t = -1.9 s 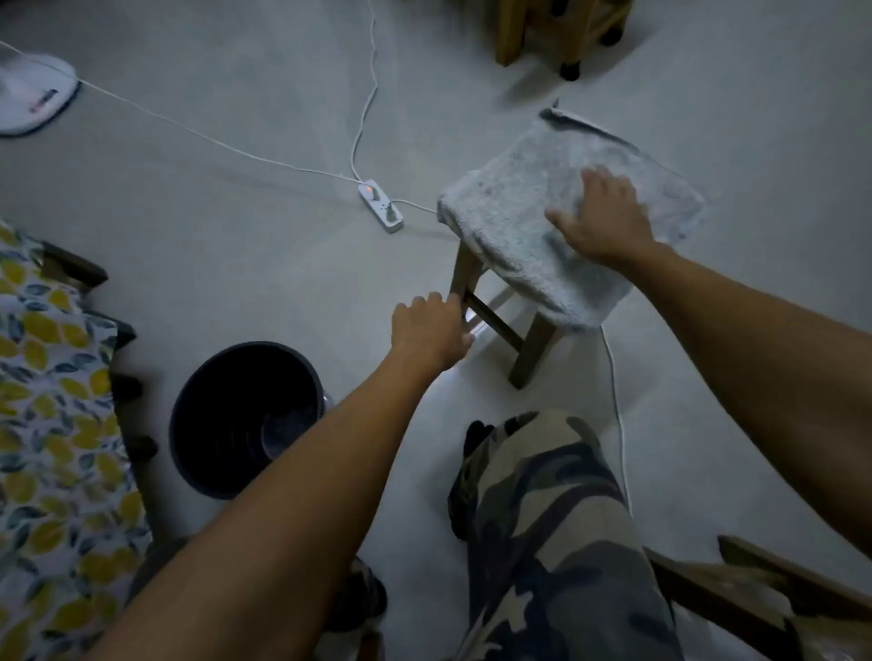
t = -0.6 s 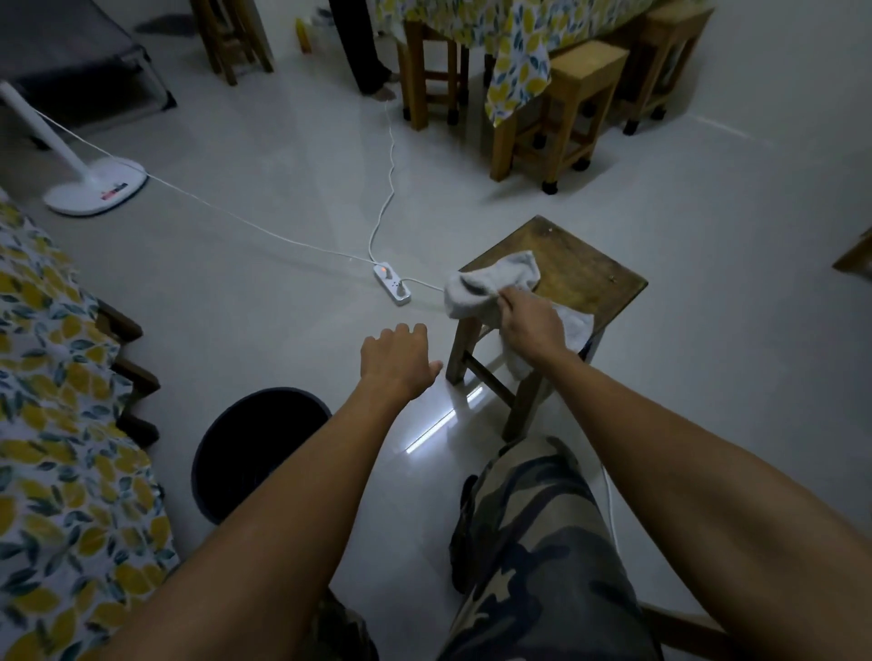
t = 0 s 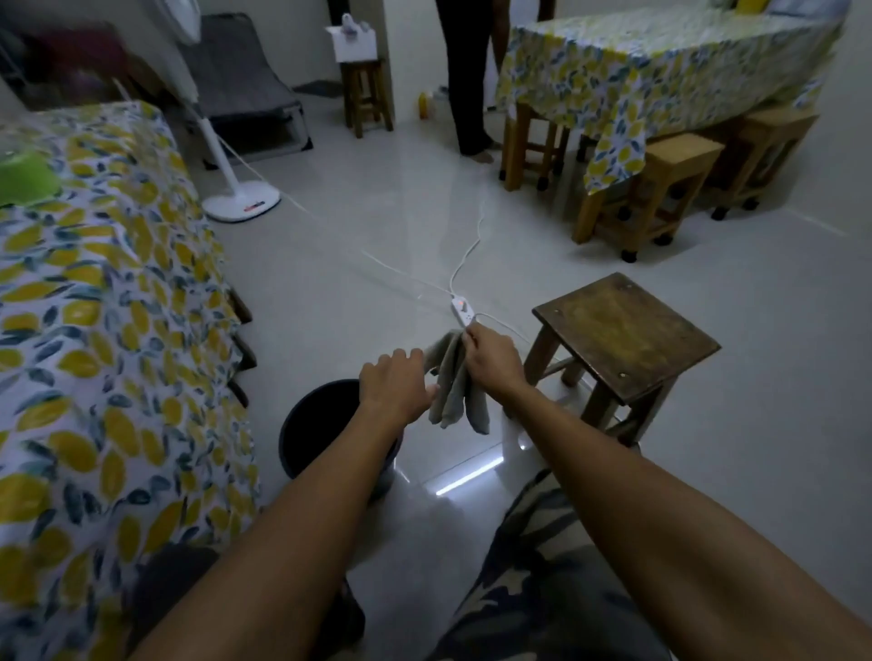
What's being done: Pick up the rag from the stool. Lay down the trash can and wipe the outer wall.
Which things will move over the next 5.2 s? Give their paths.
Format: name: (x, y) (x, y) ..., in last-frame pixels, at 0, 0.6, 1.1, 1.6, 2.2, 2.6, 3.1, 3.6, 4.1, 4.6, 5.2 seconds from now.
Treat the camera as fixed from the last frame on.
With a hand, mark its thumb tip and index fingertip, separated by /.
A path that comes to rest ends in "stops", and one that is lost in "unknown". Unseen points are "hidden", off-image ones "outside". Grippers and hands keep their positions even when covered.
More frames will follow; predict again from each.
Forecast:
light gray rag: (456, 379) (386, 407) (405, 370) (431, 356) (431, 396) (407, 409) (415, 403) (409, 405) (408, 419) (418, 402) (408, 398)
black plastic trash can: (331, 436) (331, 436) (343, 434) (386, 415) (399, 434) stops
left hand: (434, 384)/(411, 366) (382, 436)/(364, 424) (396, 445)/(393, 438) (362, 402)/(365, 407) (382, 436)/(365, 394) (385, 456)/(372, 399) stops
right hand: (461, 333)/(457, 349) (404, 374)/(399, 385) (429, 352)/(422, 354) (455, 337)/(446, 340) (444, 380)/(437, 382) (386, 432)/(387, 431) (403, 413)/(415, 396) (392, 406)/(394, 398) (389, 448)/(389, 427) (410, 430)/(412, 415) (419, 396)/(419, 398)

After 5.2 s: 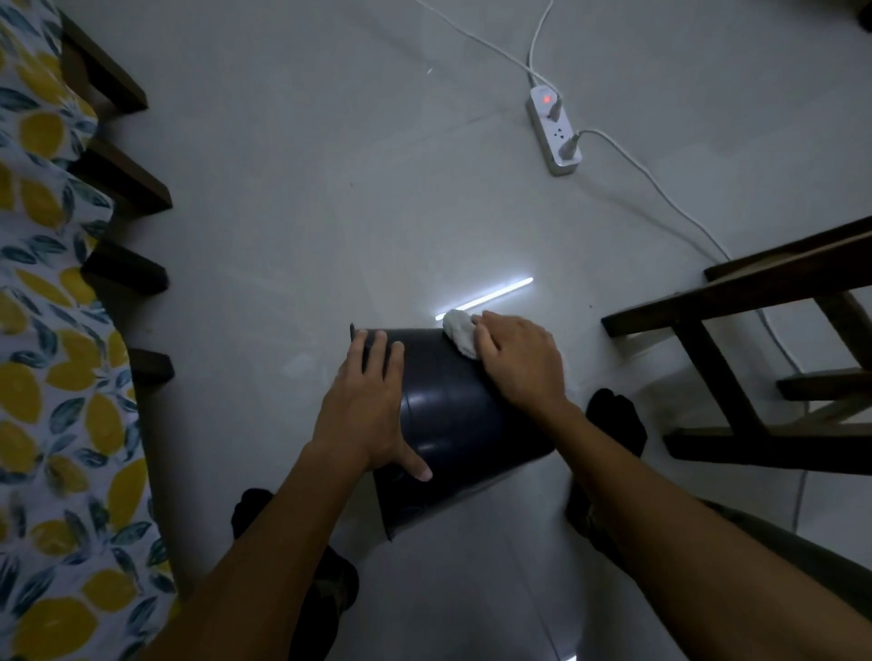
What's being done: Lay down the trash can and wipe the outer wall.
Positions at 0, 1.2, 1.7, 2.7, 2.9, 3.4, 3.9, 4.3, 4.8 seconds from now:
light gray rag: (463, 334) (527, 336) (528, 342) (447, 367) (467, 381) (449, 418) (474, 392) (520, 365) (525, 351)
black plastic trash can: (450, 416) (437, 339) (452, 433) (443, 459) (441, 453) (440, 452) (442, 454) (447, 443) (430, 389)
left hand: (435, 477)/(397, 338) (395, 430)/(390, 337) (448, 416)/(399, 357) (458, 509)/(388, 383) (456, 496)/(384, 370) (457, 474)/(384, 384) (452, 498)/(386, 370) (451, 488)/(380, 367) (422, 440)/(377, 305)
right hand: (488, 335)/(483, 329) (547, 328)/(545, 321) (553, 348)/(553, 326) (436, 368)/(433, 352) (462, 404)/(458, 376) (443, 498)/(433, 456) (415, 365)/(416, 362) (531, 360)/(528, 352) (544, 340)/(531, 352)

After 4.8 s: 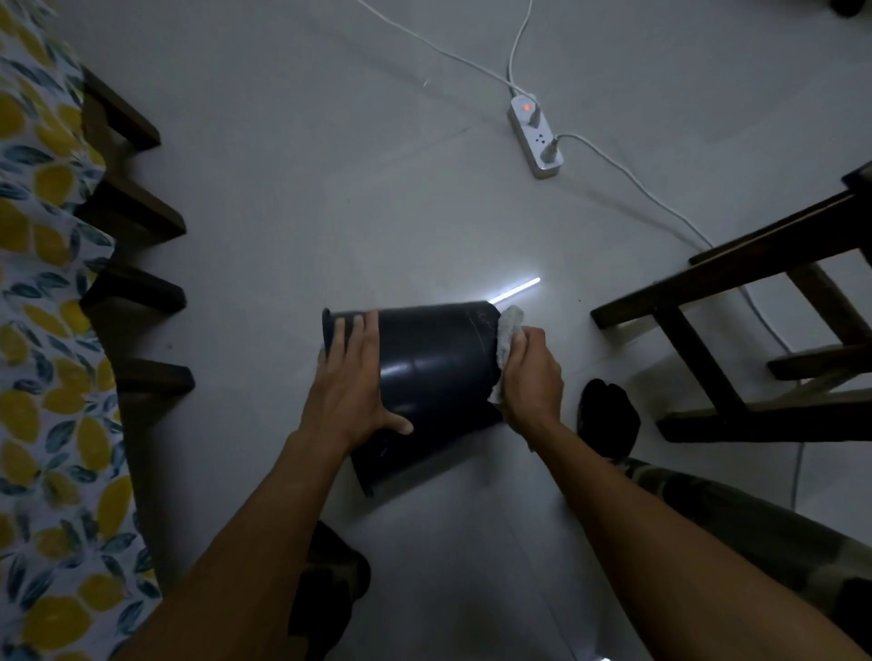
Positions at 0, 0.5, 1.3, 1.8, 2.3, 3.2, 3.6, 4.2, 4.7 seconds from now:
light gray rag: (508, 343) (531, 370) (460, 404) (447, 398) (445, 393) (446, 393) (447, 392) (500, 390) (508, 354)
black plastic trash can: (420, 382) (433, 399) (435, 457) (429, 455) (425, 450) (425, 457) (427, 460) (435, 451) (424, 397)
left hand: (414, 429)/(368, 309) (435, 444)/(403, 403) (456, 503)/(373, 403) (447, 497)/(368, 397) (444, 492)/(365, 395) (448, 493)/(366, 404) (457, 508)/(368, 415) (461, 487)/(372, 396) (370, 375)/(310, 357)
right hand: (524, 333)/(514, 344) (543, 368)/(543, 360) (445, 467)/(448, 418) (430, 434)/(436, 393) (427, 418)/(432, 382) (432, 438)/(432, 405) (406, 387)/(416, 382) (486, 437)/(492, 400) (517, 385)/(518, 357)

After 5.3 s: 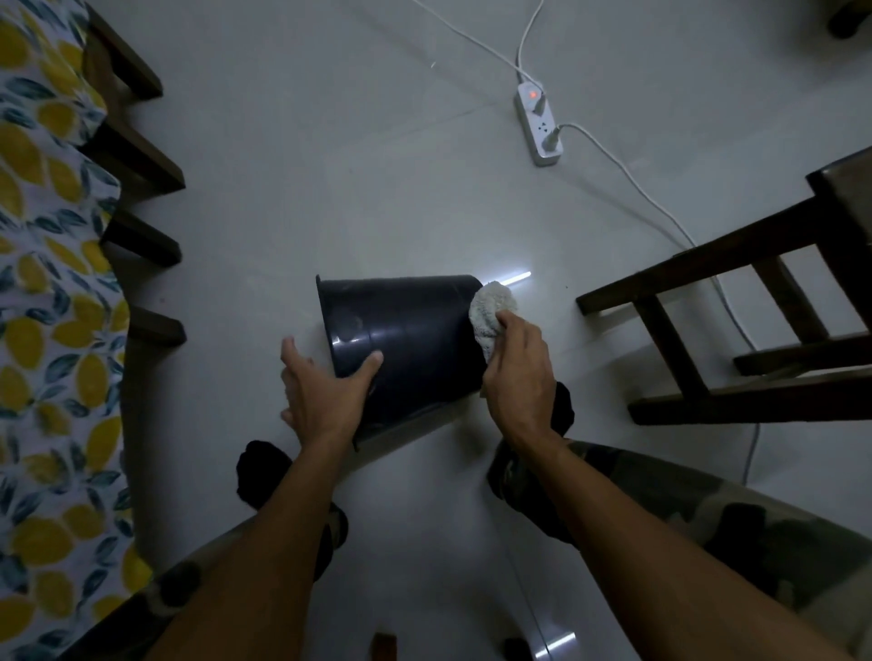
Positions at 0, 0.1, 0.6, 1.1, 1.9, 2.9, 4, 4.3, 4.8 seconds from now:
light gray rag: (490, 316) (488, 316) (487, 311) (433, 372) (452, 370) (504, 319) (550, 339) (535, 336) (531, 350)
black plastic trash can: (405, 349) (404, 357) (414, 391) (425, 429) (425, 429) (420, 354) (429, 368) (319, 351) (351, 400)
left hand: (382, 353)/(294, 335) (379, 333)/(291, 302) (405, 360)/(327, 306) (441, 453)/(359, 366) (437, 450)/(363, 374) (405, 431)/(377, 396) (425, 402)/(355, 318) (399, 393)/(391, 314) (452, 438)/(449, 389)
right hand: (497, 339)/(503, 316) (495, 338)/(499, 316) (496, 334)/(498, 315) (406, 377)/(403, 359) (432, 418)/(427, 388) (523, 311)/(522, 308) (565, 332)/(560, 335) (560, 320)/(549, 322) (557, 332)/(544, 332)

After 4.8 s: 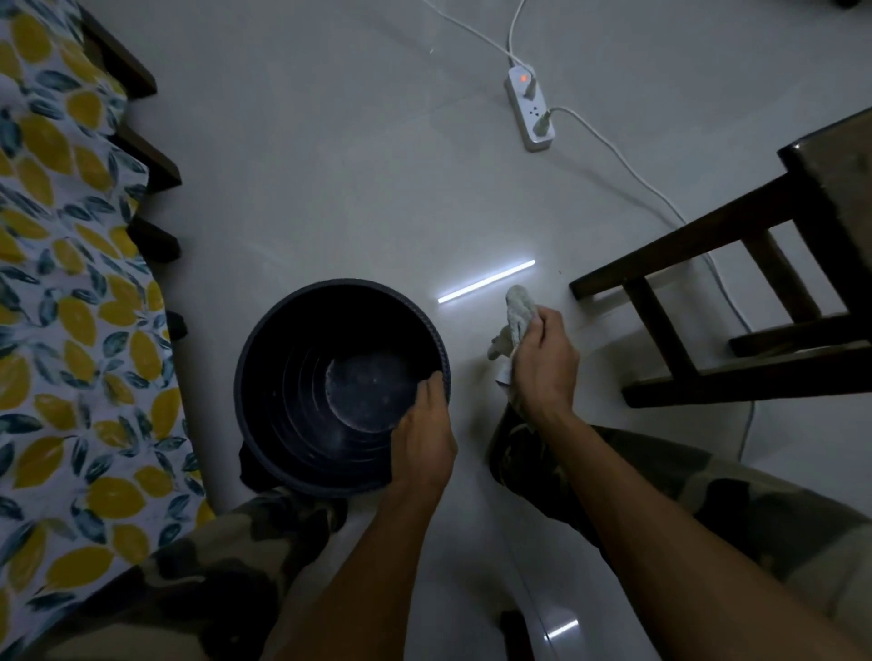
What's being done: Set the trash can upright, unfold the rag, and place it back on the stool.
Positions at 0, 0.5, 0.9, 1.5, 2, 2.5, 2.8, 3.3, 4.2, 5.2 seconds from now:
light gray rag: (515, 334) (481, 358) (411, 480) hidden hidden hidden hidden hidden outside outside
black plastic trash can: (343, 387) (349, 374) (372, 364) stops
left hand: (439, 421)/(436, 374) (460, 402)/(441, 362) (334, 369)/(429, 378) unknown
right hand: (539, 316)/(528, 316) (510, 337)/(492, 332) (433, 440)/(410, 416) unknown

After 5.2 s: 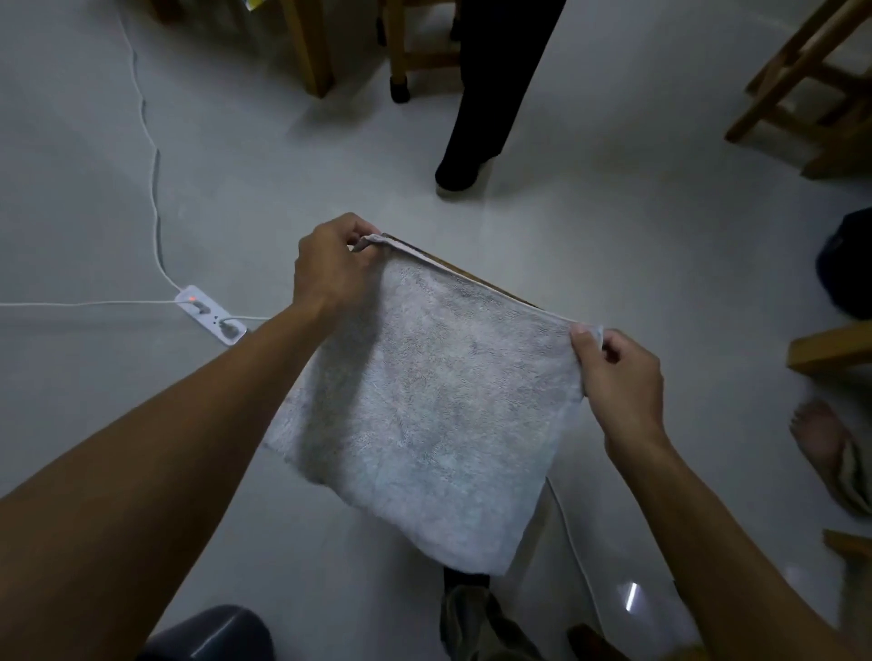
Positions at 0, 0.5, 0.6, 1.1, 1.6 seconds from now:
left hand: (381, 241)/(382, 241) (398, 221)/(385, 224) (392, 224)/(384, 231) (447, 303)/(433, 262) (457, 321)/(431, 267)
right hand: (583, 322)/(584, 364) (582, 312)/(593, 326) (583, 313)/(609, 307) (550, 327)/(547, 306) (499, 331)/(543, 305)

